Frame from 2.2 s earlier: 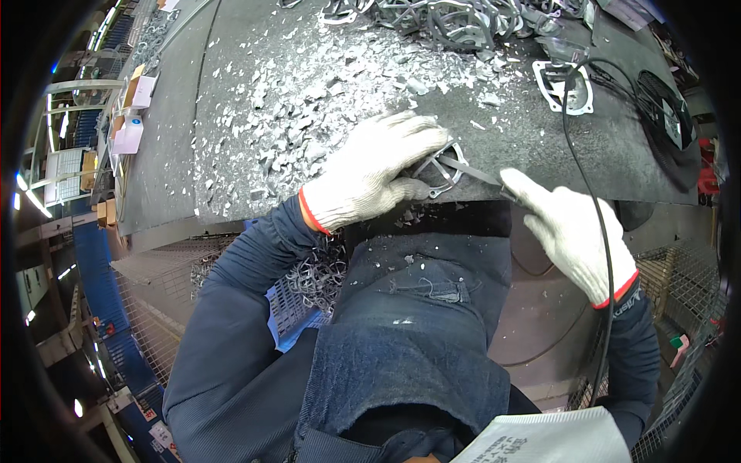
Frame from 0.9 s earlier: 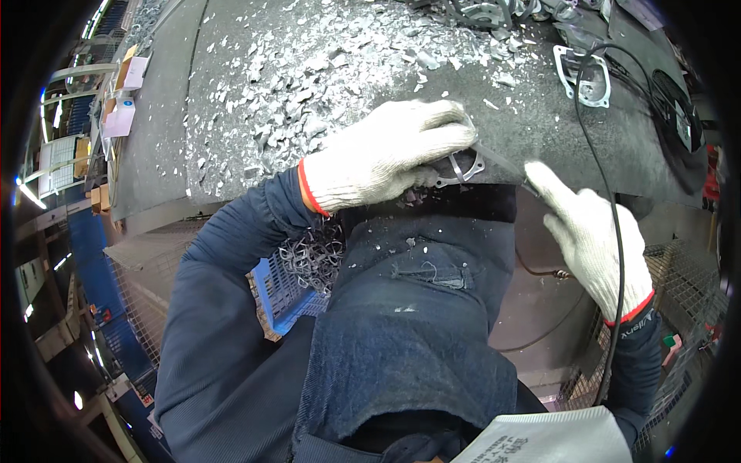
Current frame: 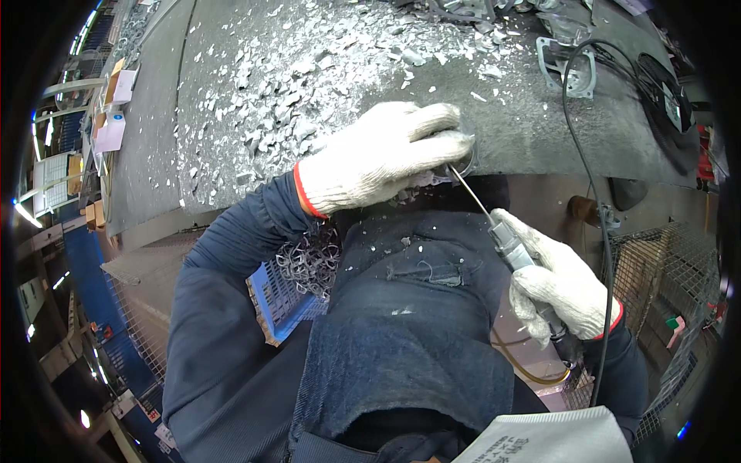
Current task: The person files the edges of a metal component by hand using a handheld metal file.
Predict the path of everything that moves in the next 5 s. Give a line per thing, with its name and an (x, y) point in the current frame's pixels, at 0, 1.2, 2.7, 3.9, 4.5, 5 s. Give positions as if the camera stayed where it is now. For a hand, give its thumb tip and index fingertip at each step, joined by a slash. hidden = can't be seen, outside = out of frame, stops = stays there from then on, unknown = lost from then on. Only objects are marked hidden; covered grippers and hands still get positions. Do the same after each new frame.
silver cast metal bracket: (454, 156) (451, 149) (451, 134) (455, 138) (455, 138) (454, 127)
handheld air file with grey body: (512, 249) (509, 236) (528, 194) (533, 203) (525, 208) (536, 221)
left hand: (425, 178)/(470, 147) (417, 175)/(458, 143) (430, 162)/(455, 107) (428, 165)/(463, 112) (429, 164)/(467, 125) (437, 159)/(472, 137)
right hand: (520, 281)/(498, 221) (516, 273)/(500, 211) (543, 228)/(531, 170) (538, 224)/(513, 180) (533, 226)/(508, 189) (549, 246)/(522, 170)

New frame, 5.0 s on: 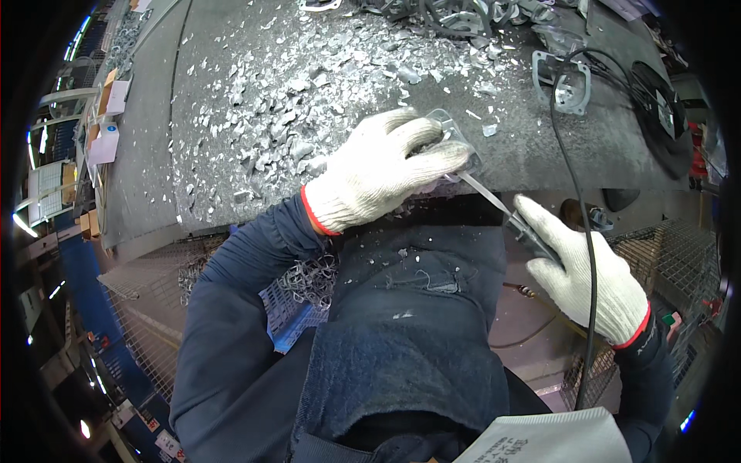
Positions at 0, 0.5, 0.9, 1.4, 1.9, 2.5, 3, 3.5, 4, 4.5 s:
silver cast metal bracket: (449, 146) (452, 148) (458, 136) (459, 136) (423, 156) (420, 158) (426, 163) (426, 169) (429, 169) (436, 175)
handheld air file with grey body: (529, 236) (506, 252) (517, 237) (514, 241) (524, 245) (515, 221) (513, 226) (520, 255) (517, 250) (525, 261)
left hand: (432, 177)/(467, 156) (433, 177)/(472, 160) (436, 169)/(480, 126) (438, 155)/(484, 120) (410, 147)/(453, 140) (403, 151)/(453, 155) (408, 153)/(457, 161) (425, 168)/(458, 164) (414, 151)/(463, 162) (423, 159)/(466, 163)
right hand: (542, 260)/(515, 187) (512, 277)/(491, 221) (522, 269)/(515, 204) (514, 271)/(508, 208) (527, 276)/(525, 213) (530, 258)/(517, 203) (537, 261)/(517, 204) (529, 287)/(501, 226) (525, 280)/(510, 213) (531, 298)/(519, 232)

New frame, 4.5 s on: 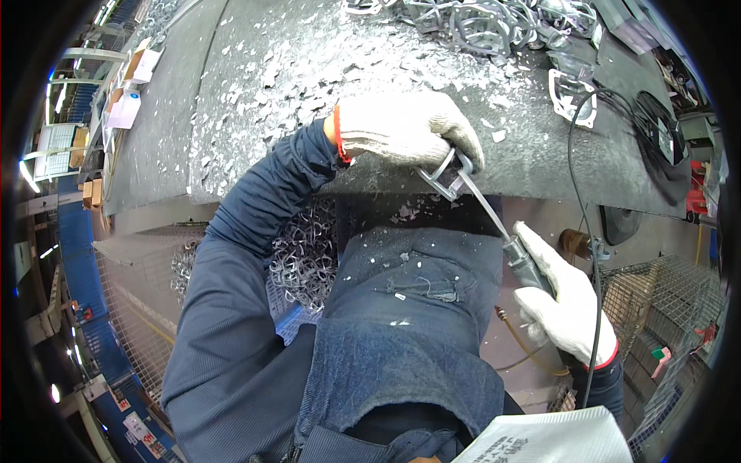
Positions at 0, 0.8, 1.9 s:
silver cast metal bracket: (448, 172) (459, 173) (443, 150)
handheld air file with grey body: (524, 265) (538, 217) (521, 237)
left hand: (438, 156)/(477, 166) (452, 163)/(483, 164) (431, 174)/(449, 111)
right hand: (529, 301)/(521, 238) (576, 255)/(557, 206) (518, 265)/(520, 205)

